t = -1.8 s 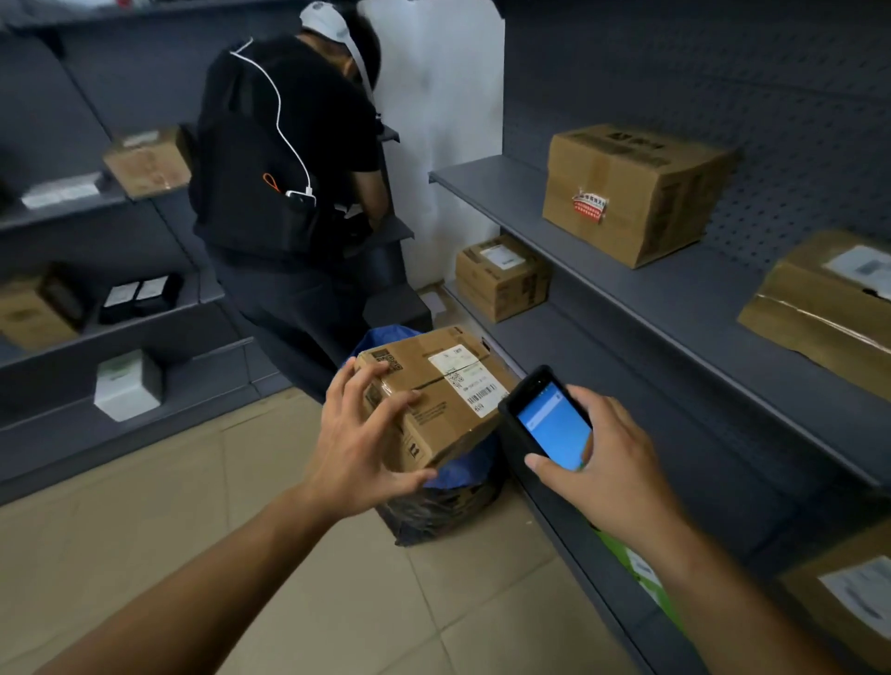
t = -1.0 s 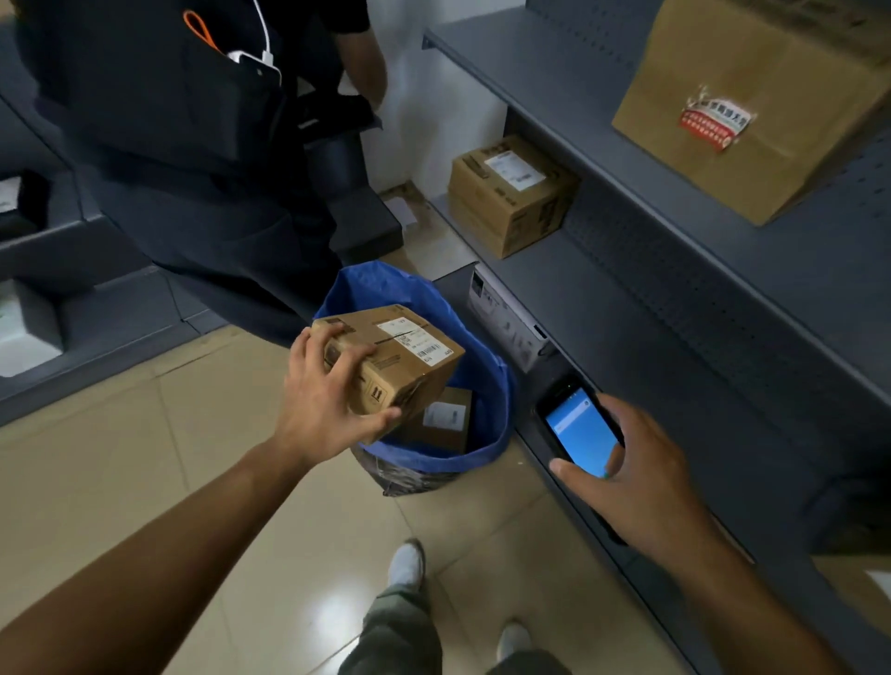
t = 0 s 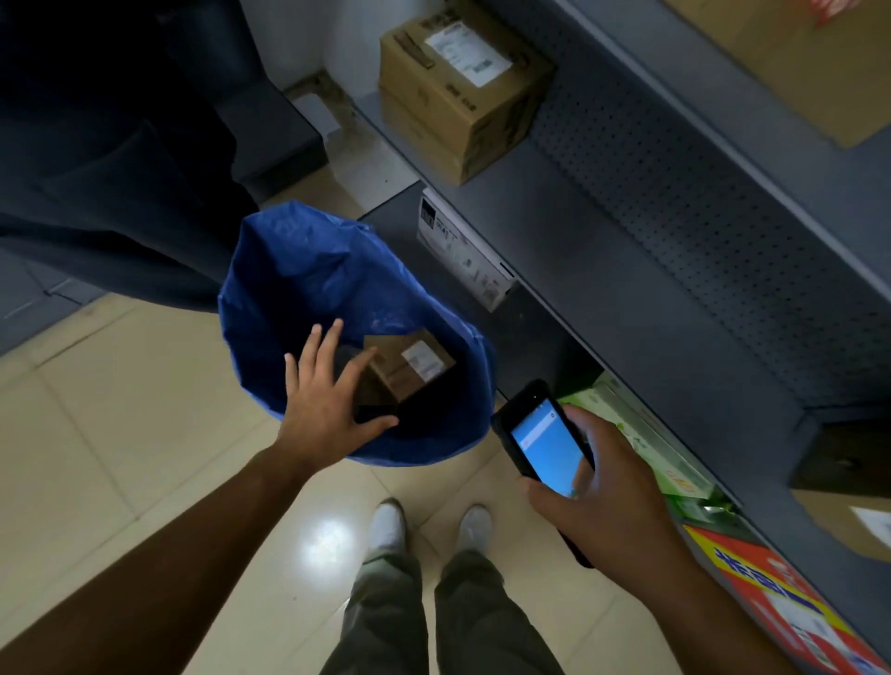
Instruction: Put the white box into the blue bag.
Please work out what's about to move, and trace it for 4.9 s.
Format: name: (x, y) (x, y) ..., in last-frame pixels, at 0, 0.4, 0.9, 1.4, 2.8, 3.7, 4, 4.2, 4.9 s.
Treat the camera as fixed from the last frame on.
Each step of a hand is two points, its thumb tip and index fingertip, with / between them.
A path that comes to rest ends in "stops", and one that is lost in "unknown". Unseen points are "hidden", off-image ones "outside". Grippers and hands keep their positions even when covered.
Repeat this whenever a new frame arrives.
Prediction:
black handheld barcode scanner phone: (546, 445) (546, 440) (751, 622) outside outside outside outside outside outside
left hand: (396, 421)/(371, 352) (368, 417)/(352, 346) (555, 515)/(566, 412) outside outside outside outside outside outside
right hand: (522, 489)/(555, 407) (510, 490)/(557, 398) outside/(772, 548) outside outside outside outside outside outside

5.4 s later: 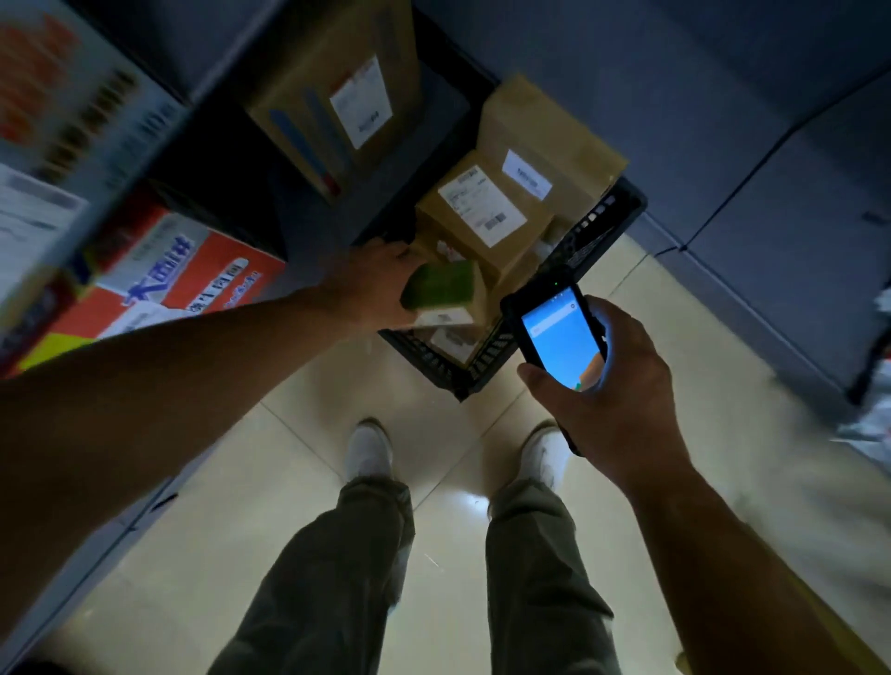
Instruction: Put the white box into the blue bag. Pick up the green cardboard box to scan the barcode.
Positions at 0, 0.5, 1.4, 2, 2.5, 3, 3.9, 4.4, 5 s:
green-sided cardboard box: (445, 292) outside hidden hidden hidden hidden hidden hidden outside

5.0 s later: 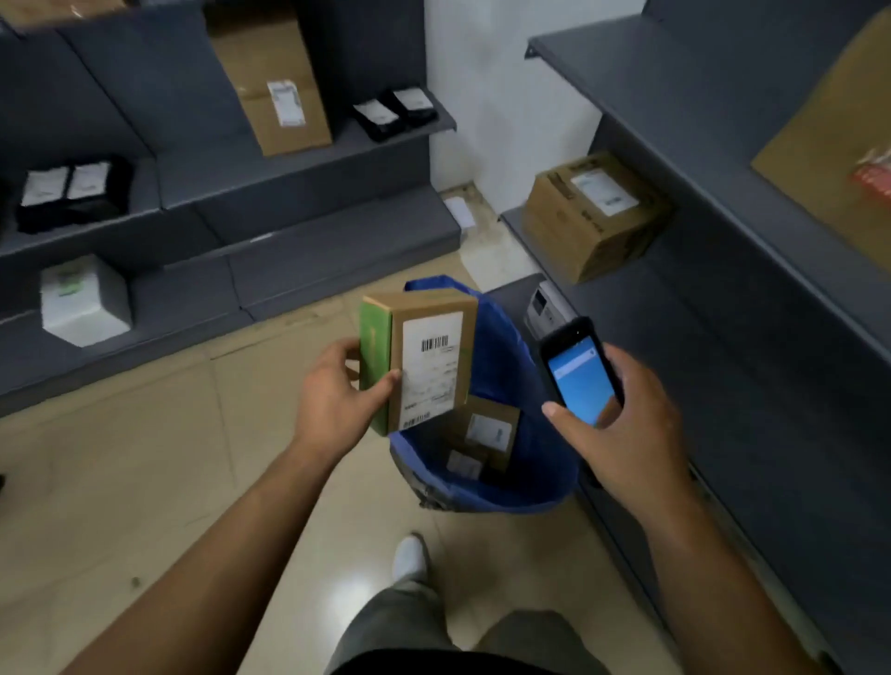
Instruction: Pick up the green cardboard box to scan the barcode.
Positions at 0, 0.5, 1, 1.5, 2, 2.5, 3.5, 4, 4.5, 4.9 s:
green-sided cardboard box: (418, 359) (452, 404) (491, 415) (491, 415) (491, 415) hidden hidden hidden hidden hidden
black handheld barcode scanner phone: (582, 377) (541, 402) (557, 395) (617, 361) (695, 405) outside hidden hidden hidden hidden
left hand: (398, 372)/(365, 344) (446, 378)/(424, 363) (453, 375)/(441, 350) (496, 350)/(496, 314) (540, 353)/(557, 320) (779, 578)/(864, 592) unknown
right hand: (551, 411)/(597, 347) (517, 424)/(556, 383) (537, 416)/(569, 380) (591, 384)/(633, 339) (646, 431)/(733, 378) outside unknown

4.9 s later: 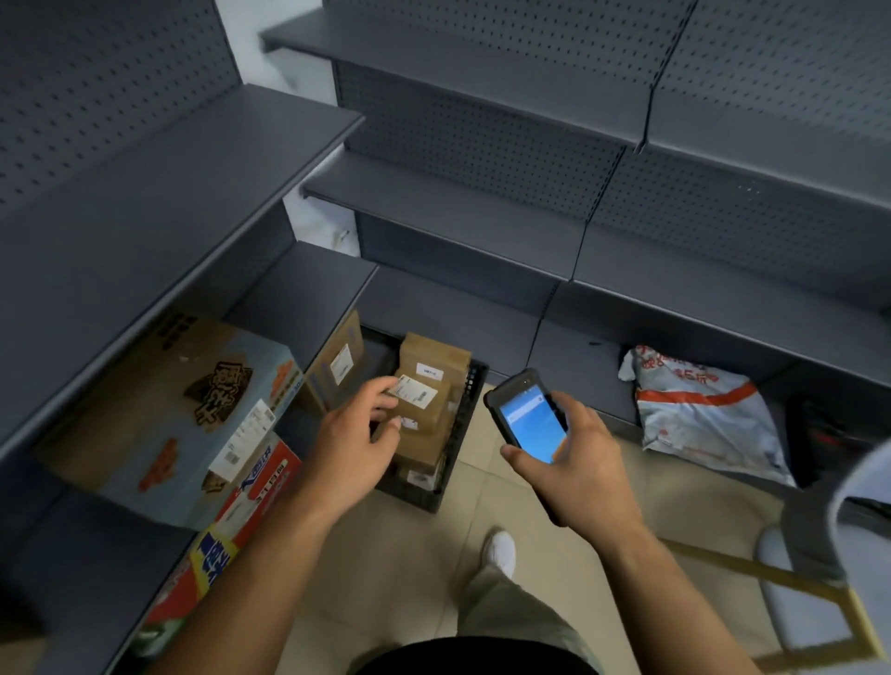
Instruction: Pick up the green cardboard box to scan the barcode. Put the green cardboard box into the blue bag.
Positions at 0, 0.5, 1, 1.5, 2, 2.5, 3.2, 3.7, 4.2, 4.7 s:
large flat brown cardboard box: (434, 362) (434, 362) (434, 362) (434, 362) (434, 362) (436, 368) (441, 328) (438, 254) (395, 186) (372, 205)
black handheld barcode scanner phone: (530, 420) (556, 322) (515, 295) (496, 312) (493, 365) (501, 380) (500, 325) (505, 252) (480, 226) (469, 237)
left hand: (393, 423)/(396, 380) (464, 336)/(464, 298) (424, 323)/(426, 292) (418, 329)/(427, 308) (431, 363)/(443, 339) (426, 368)/(445, 343) (436, 324)/(435, 294) (426, 218)/(399, 194) (378, 132)/(343, 108) (361, 148)/(322, 128)
right hand: (502, 450)/(548, 391) (540, 340)/(563, 306) (503, 315)/(520, 284) (484, 328)/(502, 302) (485, 376)/(498, 358) (491, 390)/(506, 374) (488, 337)/(505, 318) (493, 269)/(508, 238) (469, 252)/(489, 200) (457, 265)/(476, 209)

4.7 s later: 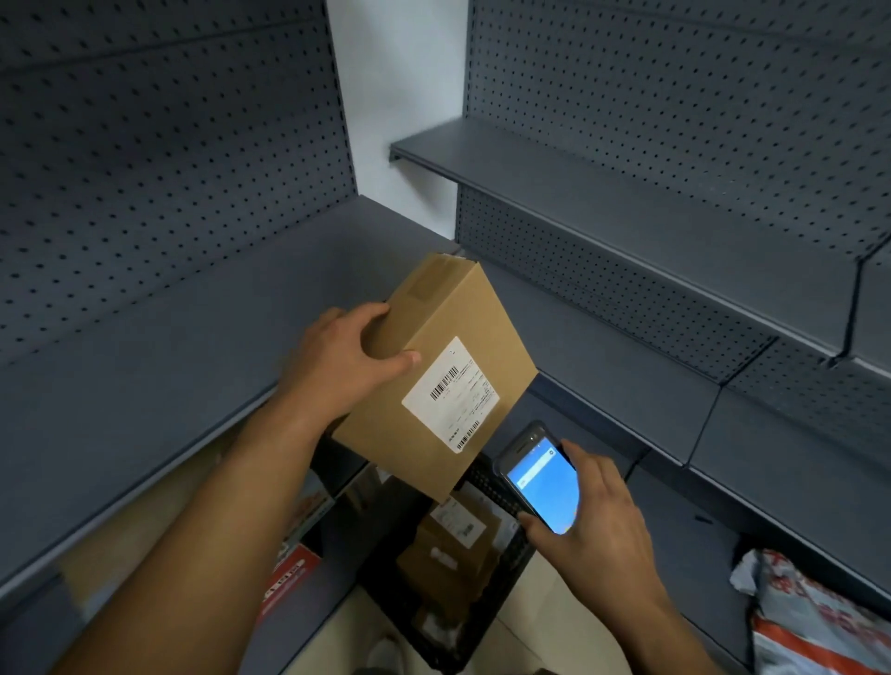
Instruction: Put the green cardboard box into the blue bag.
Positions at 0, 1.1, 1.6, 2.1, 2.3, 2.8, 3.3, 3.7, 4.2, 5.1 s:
large flat brown cardboard box: (437, 377) outside hidden hidden hidden hidden hidden hidden hidden outside
black handheld barcode scanner phone: (543, 482) outside hidden hidden hidden hidden hidden hidden hidden hidden
right hand: (515, 523)/(561, 440) outside unknown

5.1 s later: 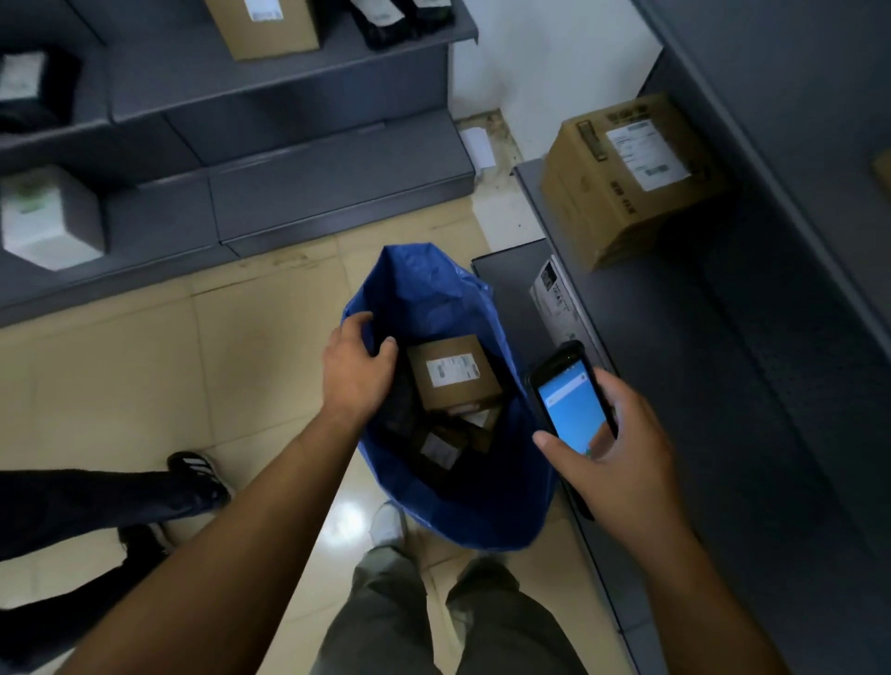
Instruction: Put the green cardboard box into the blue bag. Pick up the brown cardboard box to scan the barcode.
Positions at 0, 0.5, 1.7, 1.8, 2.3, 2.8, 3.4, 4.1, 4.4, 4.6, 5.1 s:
black handheld barcode scanner phone: (574, 404) (539, 386) outside outside hidden hidden hidden hidden hidden hidden hidden
left hand: (388, 339)/(368, 317) (366, 410)/(341, 370) outside outside outside unknown
right hand: (543, 445)/(591, 368) (513, 434)/(550, 337) outside outside unknown

